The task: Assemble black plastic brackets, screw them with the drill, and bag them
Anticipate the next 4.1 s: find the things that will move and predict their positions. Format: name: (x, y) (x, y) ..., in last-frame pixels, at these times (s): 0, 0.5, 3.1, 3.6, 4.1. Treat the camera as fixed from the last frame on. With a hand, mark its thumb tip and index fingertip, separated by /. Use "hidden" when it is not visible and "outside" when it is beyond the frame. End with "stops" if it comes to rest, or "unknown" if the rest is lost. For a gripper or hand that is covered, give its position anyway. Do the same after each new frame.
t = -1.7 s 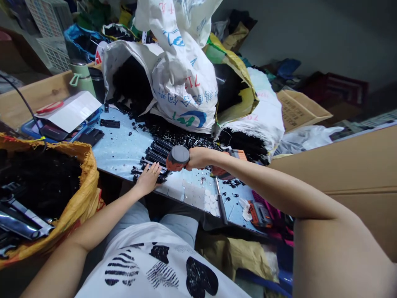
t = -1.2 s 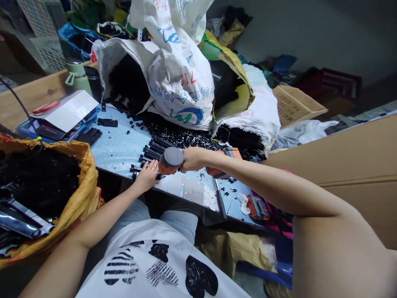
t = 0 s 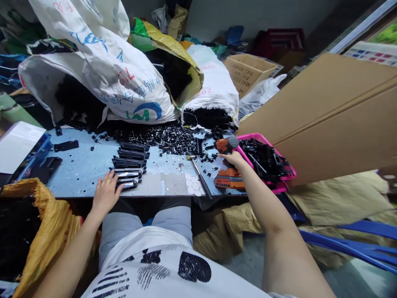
bunch of assembled black brackets: (130, 164) (130, 164) outside outside hidden
left hand: (123, 185)/(120, 175) (114, 188)/(112, 181) outside outside (86, 210)/(79, 204)
right hand: (217, 155)/(222, 154) (222, 156)/(235, 156) unknown

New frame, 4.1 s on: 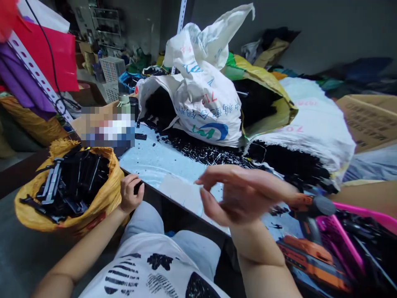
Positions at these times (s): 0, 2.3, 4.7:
white woven sack marked 713: (205, 95) (205, 95) (216, 79)
left hand: (141, 186)/(141, 179) (158, 131)/(157, 130) (210, 88)/(204, 74)

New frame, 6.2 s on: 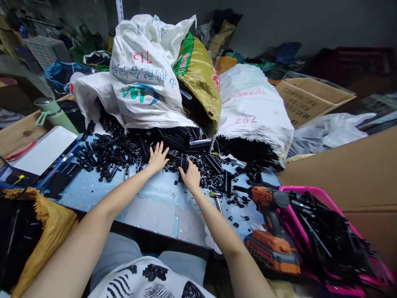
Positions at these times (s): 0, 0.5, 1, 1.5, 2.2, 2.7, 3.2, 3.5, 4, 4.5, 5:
long black plastic bracket housing: (184, 162) (181, 194) (173, 218) (173, 217) (171, 225) (177, 237) (177, 237) (177, 237) (177, 237) (177, 237) (174, 227)
small black plastic bracket lever: hidden hidden (113, 176) (115, 179) (146, 191) (152, 213) (158, 213) (143, 202) (151, 215) (142, 212) (151, 206)
small black plastic bracket lever: hidden hidden hidden hidden (153, 196) (158, 206) (161, 206) (181, 200) (179, 194) stops
left hand: (168, 159)/(169, 149) (125, 170)/(117, 167) (115, 183)/(109, 179) (113, 186)/(109, 180) (142, 189)/(142, 190) (152, 210)/(153, 208) (156, 213)/(158, 206) (144, 208)/(145, 202) (150, 211)/(156, 210) (144, 212)/(144, 209) (154, 210)/(153, 205)
right hand: (181, 167)/(189, 158) (178, 191)/(181, 181) (174, 215)/(177, 205) (172, 212)/(173, 204) (167, 211)/(173, 198) (160, 202)/(163, 206) (162, 206)/(164, 206) (182, 194)/(181, 195) (158, 205)/(156, 201) (158, 211)/(158, 208) (170, 209)/(168, 202)

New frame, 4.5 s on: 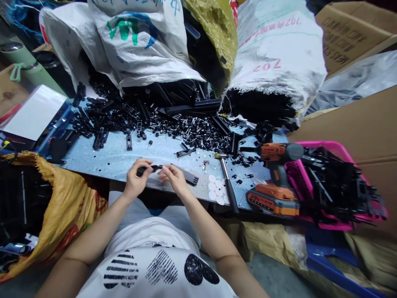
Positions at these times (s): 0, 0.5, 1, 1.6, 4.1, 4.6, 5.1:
long black plastic bracket housing: (188, 177) (182, 177) (179, 175) (174, 167) (175, 184) (175, 184) (169, 177)
small black plastic bracket lever: (148, 170) (156, 167) (162, 169) (167, 165) (173, 164) (190, 154) (258, 119)
left hand: (150, 168)/(149, 166) (160, 171)/(158, 167) (165, 171)/(169, 162) (165, 170)/(170, 159) (170, 164)/(167, 162) (182, 168)/(180, 158) (168, 177)/(172, 175)
right hand: (164, 168)/(163, 168) (176, 168)/(174, 163) (172, 169)/(170, 156) (167, 173)/(168, 156) unknown

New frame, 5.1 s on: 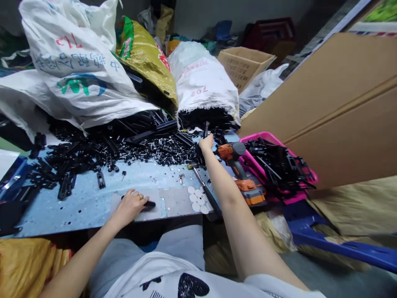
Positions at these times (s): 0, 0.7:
long black plastic bracket housing: (145, 204) (133, 204)
left hand: (145, 205)/(150, 200) (156, 212)/(152, 195)
right hand: (199, 133)/(203, 131) (164, 208)/(165, 202)

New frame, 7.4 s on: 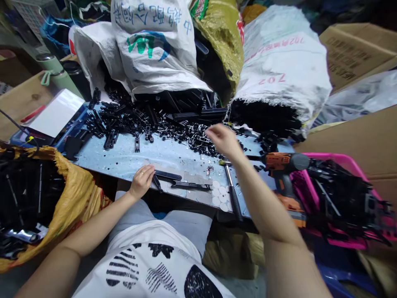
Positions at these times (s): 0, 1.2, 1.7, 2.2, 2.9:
long black plastic bracket housing: (167, 175) (172, 175) (177, 177) (179, 182) (199, 230)
thin black plastic bracket strip: (191, 187) (191, 187) (190, 181) (190, 184) (216, 229)
left hand: (154, 173)/(157, 169) (157, 174)/(161, 169) (180, 189)/(182, 174) (179, 173)/(170, 175) (184, 230)/(200, 208)

